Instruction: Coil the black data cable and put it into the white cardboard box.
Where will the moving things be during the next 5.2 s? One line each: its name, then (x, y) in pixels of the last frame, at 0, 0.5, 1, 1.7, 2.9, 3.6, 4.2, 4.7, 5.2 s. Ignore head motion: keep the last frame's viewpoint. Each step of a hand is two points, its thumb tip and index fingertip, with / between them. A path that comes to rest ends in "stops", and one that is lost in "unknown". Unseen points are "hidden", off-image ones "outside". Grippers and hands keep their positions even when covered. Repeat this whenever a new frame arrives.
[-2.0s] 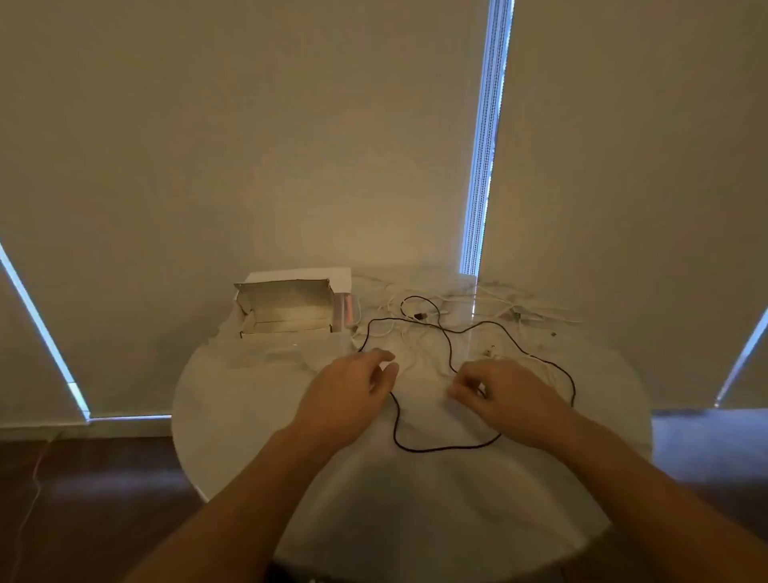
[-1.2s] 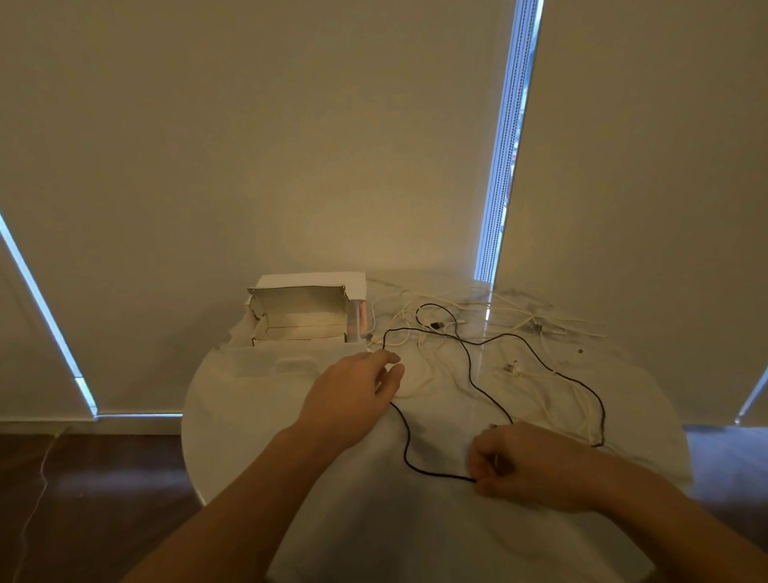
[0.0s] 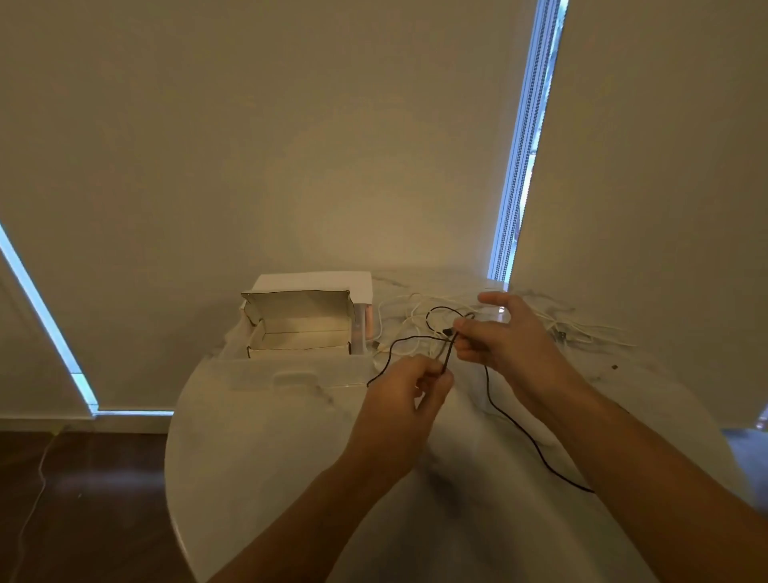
black data cable: (451, 345) (440, 326) (426, 337) (410, 354) (420, 332) (403, 360) (437, 340) (432, 334) (402, 336)
left hand: (448, 375)/(452, 372) (410, 314)/(429, 316) (393, 307)/(401, 288) (393, 302)/(399, 279) (391, 309)/(409, 297) (392, 315)/(410, 307) (425, 336)/(452, 344) (412, 320)/(442, 315) (383, 308)/(395, 297)
right hand: (457, 322)/(474, 299) (444, 330)/(443, 331) (429, 340)/(423, 354) (410, 361)/(394, 355) (439, 348)/(428, 338) (404, 380)/(402, 378) (458, 321)/(455, 321) (453, 332)/(442, 320) (414, 365)/(402, 350)

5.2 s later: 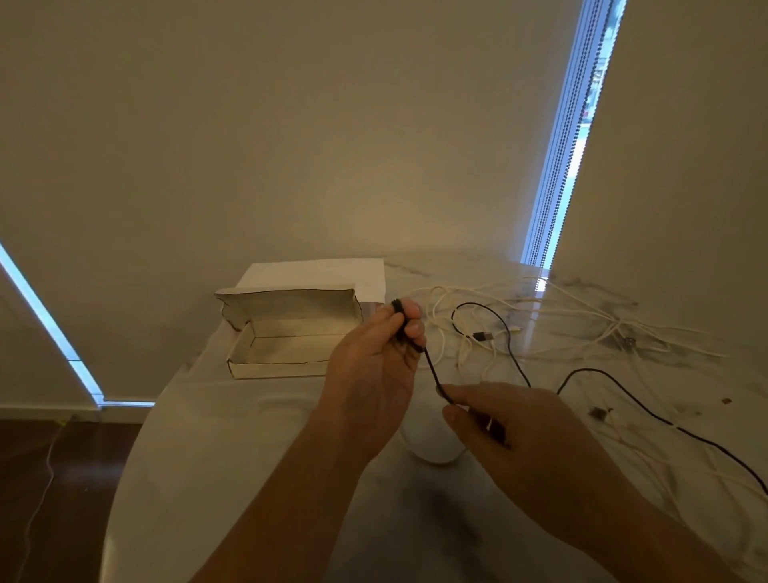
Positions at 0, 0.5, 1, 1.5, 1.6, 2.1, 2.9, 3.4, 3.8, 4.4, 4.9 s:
black data cable: (425, 353) (425, 358) (466, 377) (465, 352) (459, 344) (407, 335) (465, 374) (472, 365) (458, 347) (395, 328) (446, 353)
left hand: (400, 316)/(416, 300) (415, 328)/(440, 324) (455, 360)/(490, 382) (439, 338)/(484, 333) (428, 328)/(471, 316) (397, 311)/(413, 297) (456, 359)/(489, 377) (457, 360)/(498, 369) (435, 335)/(476, 331) (388, 312)/(403, 297) (444, 339)/(471, 342)
right hand: (445, 408)/(427, 381) (442, 431)/(424, 427) (498, 351)/(493, 356) (497, 360)/(481, 340) (488, 368)/(470, 347) (434, 421)/(416, 391) (487, 366)/(474, 371) (514, 347)/(502, 352) (481, 371)/(464, 355) (425, 430)/(406, 385) (458, 394)/(441, 392)

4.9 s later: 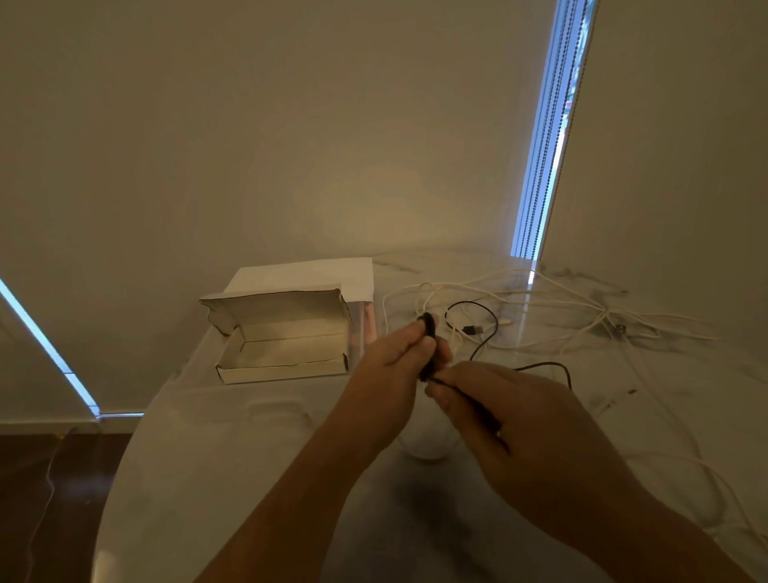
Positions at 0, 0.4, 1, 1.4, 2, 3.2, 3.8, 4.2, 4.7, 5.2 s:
black data cable: (428, 349) (454, 372) (454, 345) (407, 320) (417, 336) (450, 369) (435, 329) (388, 314) (408, 328) (446, 367)
left hand: (429, 334)/(454, 336) (443, 355)/(483, 371) (425, 327)/(473, 323) (381, 305)/(415, 290) (408, 325)/(427, 313) (445, 344)/(483, 370) (403, 311)/(443, 303) (374, 299)/(402, 286) (404, 313)/(432, 309) (440, 347)/(478, 370)
right hand: (439, 389)/(424, 387) (487, 338)/(486, 341) (481, 348)/(467, 351) (435, 393)/(431, 400) (418, 429)/(432, 443) (505, 340)/(488, 331) (454, 378)/(433, 375) (431, 394)/(413, 367) (410, 440)/(391, 425) (490, 337)/(487, 341)

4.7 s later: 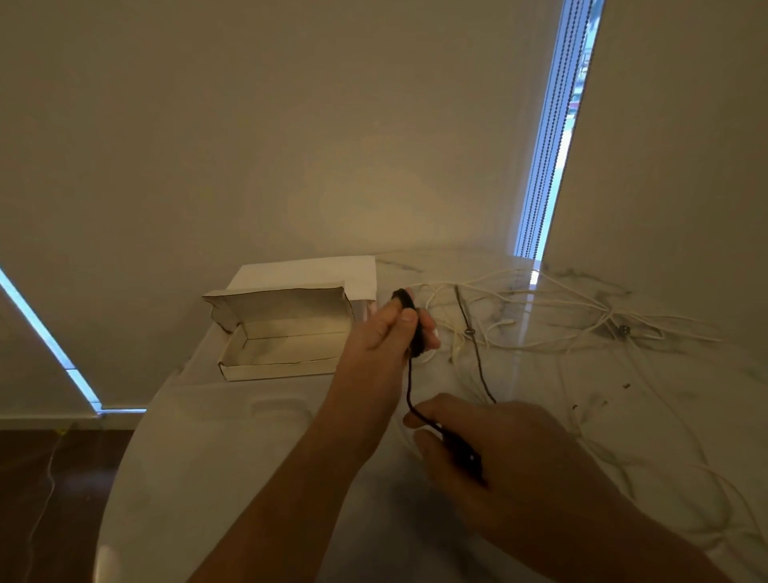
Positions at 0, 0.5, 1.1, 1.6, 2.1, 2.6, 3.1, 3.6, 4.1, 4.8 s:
black data cable: (414, 327) (451, 366) (457, 351) (408, 314) (378, 313) (416, 331) (451, 368) (457, 353) (413, 318) (415, 328)
left hand: (409, 312)/(437, 308) (445, 347)/(483, 370) (441, 332)/(479, 339) (384, 298)/(422, 286) (365, 298)/(383, 279) (413, 316)/(437, 307) (444, 349)/(488, 371) (443, 325)/(487, 343) (388, 301)/(426, 287) (412, 319)/(430, 310)
right hand: (417, 440)/(397, 424) (497, 337)/(494, 341) (500, 339)/(476, 320) (471, 378)/(442, 340) (435, 397)/(428, 389) (436, 401)/(415, 389) (495, 341)/(490, 345) (499, 340)/(478, 329) (464, 377)/(445, 331) (440, 420)/(437, 419)

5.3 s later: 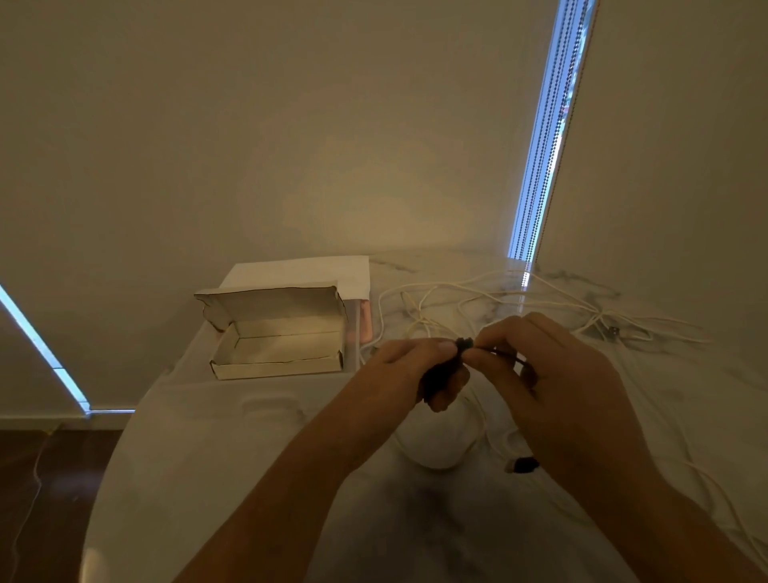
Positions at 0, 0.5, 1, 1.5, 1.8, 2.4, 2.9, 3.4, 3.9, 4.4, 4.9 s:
black data cable: (443, 370) (447, 348) (408, 312) (439, 337) (472, 357) (466, 360) (447, 347) (431, 349) (438, 350) (420, 323) (456, 338)
left hand: (454, 341)/(465, 378) (445, 349)/(463, 367) (402, 312)/(423, 318) (419, 317)/(443, 335) (448, 334)/(470, 356) (447, 337)/(473, 352) (426, 322)/(452, 337) (415, 322)/(439, 336) (428, 328)/(441, 332) (402, 308)/(417, 310) (433, 323)/(454, 322)
right hand: (471, 352)/(479, 353) (500, 344)/(495, 340) (503, 369)/(503, 372) (527, 326)/(529, 324) (514, 332)/(511, 327) (488, 336)/(456, 349) (467, 369)/(467, 333) (540, 328)/(522, 320) (580, 306)/(564, 295) (524, 343)/(509, 340) (508, 341)/(498, 333)

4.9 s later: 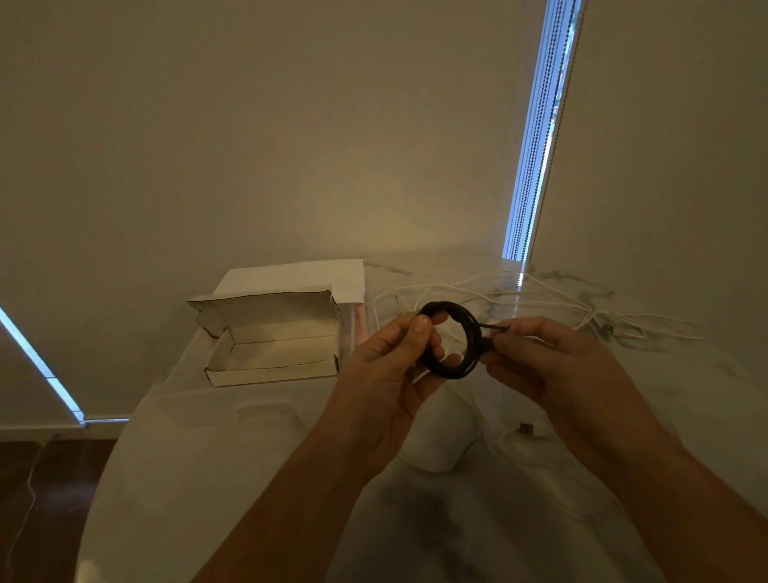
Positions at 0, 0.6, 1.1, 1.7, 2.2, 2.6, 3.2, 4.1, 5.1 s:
black data cable: (450, 340) (438, 340) (447, 346) (459, 347) (477, 327) (474, 331) (437, 323) (288, 326) (300, 350)
left hand: (426, 325)/(447, 325) (416, 323)/(434, 328) (426, 327)/(439, 330) (435, 335)/(442, 318) (442, 392)/(451, 301) (454, 345)/(441, 296) (396, 326)/(395, 322) (272, 322)/(271, 317) (286, 349)/(274, 355)
right hand: (502, 342)/(492, 334) (468, 359)/(448, 357) (463, 352)/(449, 368) (480, 345)/(467, 357) (504, 335)/(486, 343) (501, 338)/(482, 345) (460, 327)/(444, 340) (294, 321)/(316, 332) (316, 336)/(324, 328)

